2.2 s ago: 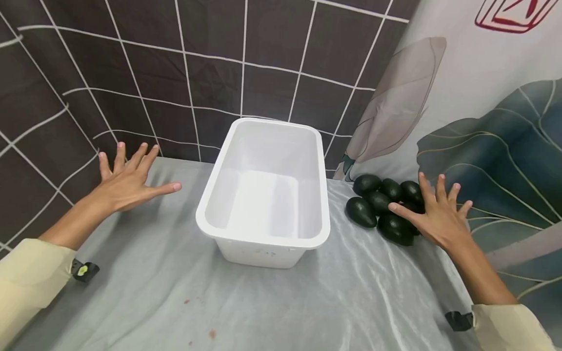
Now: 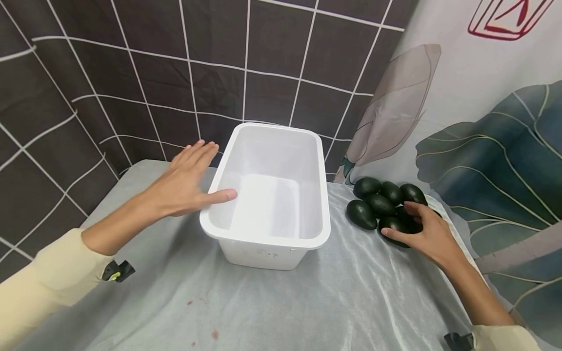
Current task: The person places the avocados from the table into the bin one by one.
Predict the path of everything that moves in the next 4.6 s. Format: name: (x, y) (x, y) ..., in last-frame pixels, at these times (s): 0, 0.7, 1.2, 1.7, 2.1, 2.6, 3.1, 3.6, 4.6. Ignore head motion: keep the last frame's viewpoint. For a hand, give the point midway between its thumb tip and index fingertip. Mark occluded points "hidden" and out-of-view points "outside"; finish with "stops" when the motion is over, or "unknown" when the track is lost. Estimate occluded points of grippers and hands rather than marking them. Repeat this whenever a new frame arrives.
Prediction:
dark green avocado: (394, 230) (394, 230) (394, 230) (393, 229) (394, 228) (394, 224) (398, 218) (396, 210) (387, 197)
left hand: (227, 168) (240, 171) (249, 159) stops
right hand: (401, 217) (397, 225) (396, 230) (397, 231) (397, 229) (397, 225) (401, 218) (401, 209) (390, 196)

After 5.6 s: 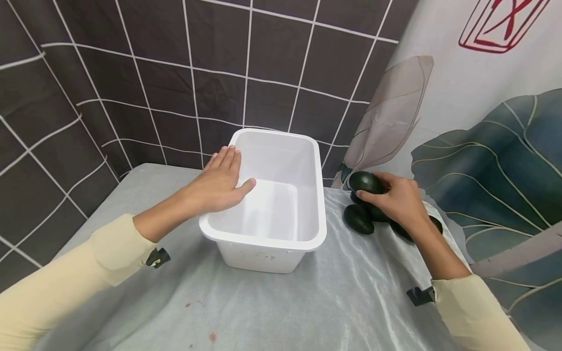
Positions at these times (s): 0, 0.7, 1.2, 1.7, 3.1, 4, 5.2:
dark green avocado: (366, 183) (360, 179) (352, 169) (343, 159) (309, 144) (282, 193) (282, 193)
right hand: (369, 184) (362, 178) (355, 168) (345, 158) (312, 145) (301, 147) (323, 152)

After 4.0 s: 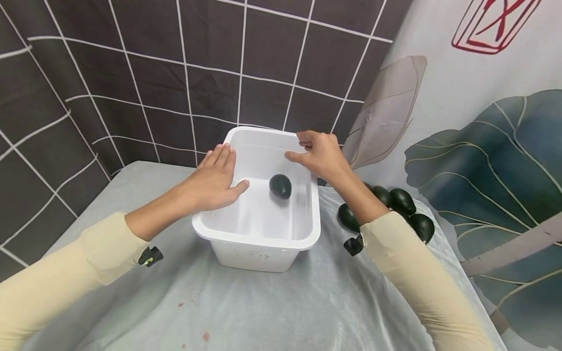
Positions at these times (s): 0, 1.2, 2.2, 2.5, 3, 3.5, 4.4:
right hand: (296, 145) (318, 150) (337, 168) (342, 174) (349, 185) (356, 197) (359, 215)

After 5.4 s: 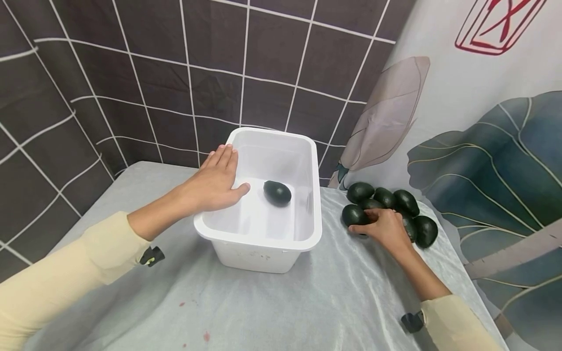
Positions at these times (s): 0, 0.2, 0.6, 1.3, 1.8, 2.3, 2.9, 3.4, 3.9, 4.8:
dark green avocado: (356, 217) (356, 215) (357, 209) (357, 201) (354, 195) (352, 187) (350, 180) (348, 175) (345, 166) (336, 149)
right hand: (360, 221) (361, 219) (362, 214) (362, 205) (358, 198) (356, 191) (353, 185) (351, 180) (349, 173) (341, 153)

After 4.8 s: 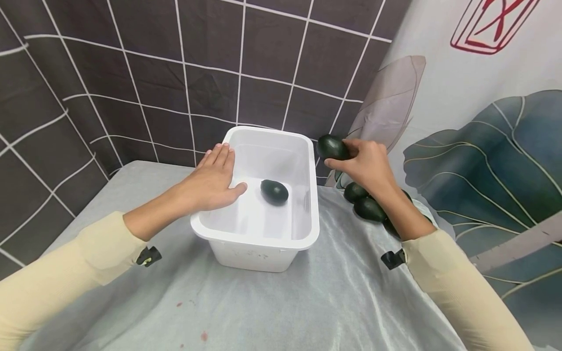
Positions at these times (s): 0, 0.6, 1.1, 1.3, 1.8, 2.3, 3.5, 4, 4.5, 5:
dark green avocado: (333, 148) (322, 143) (312, 142) (308, 142) (299, 144) (250, 228) stops
right hand: (338, 152) (327, 147) (317, 145) (313, 146) (304, 146) (304, 148) (319, 152) (331, 157) (340, 166) (348, 175)

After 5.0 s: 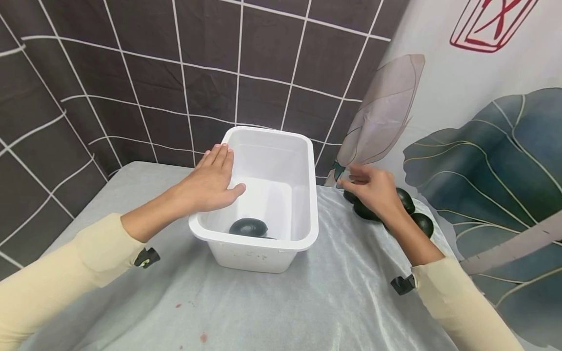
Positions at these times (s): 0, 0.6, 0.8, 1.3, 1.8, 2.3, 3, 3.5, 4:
right hand: (348, 175) (355, 186) (358, 190) (366, 192) (372, 199) (374, 204) (371, 209) (371, 209) (374, 204)

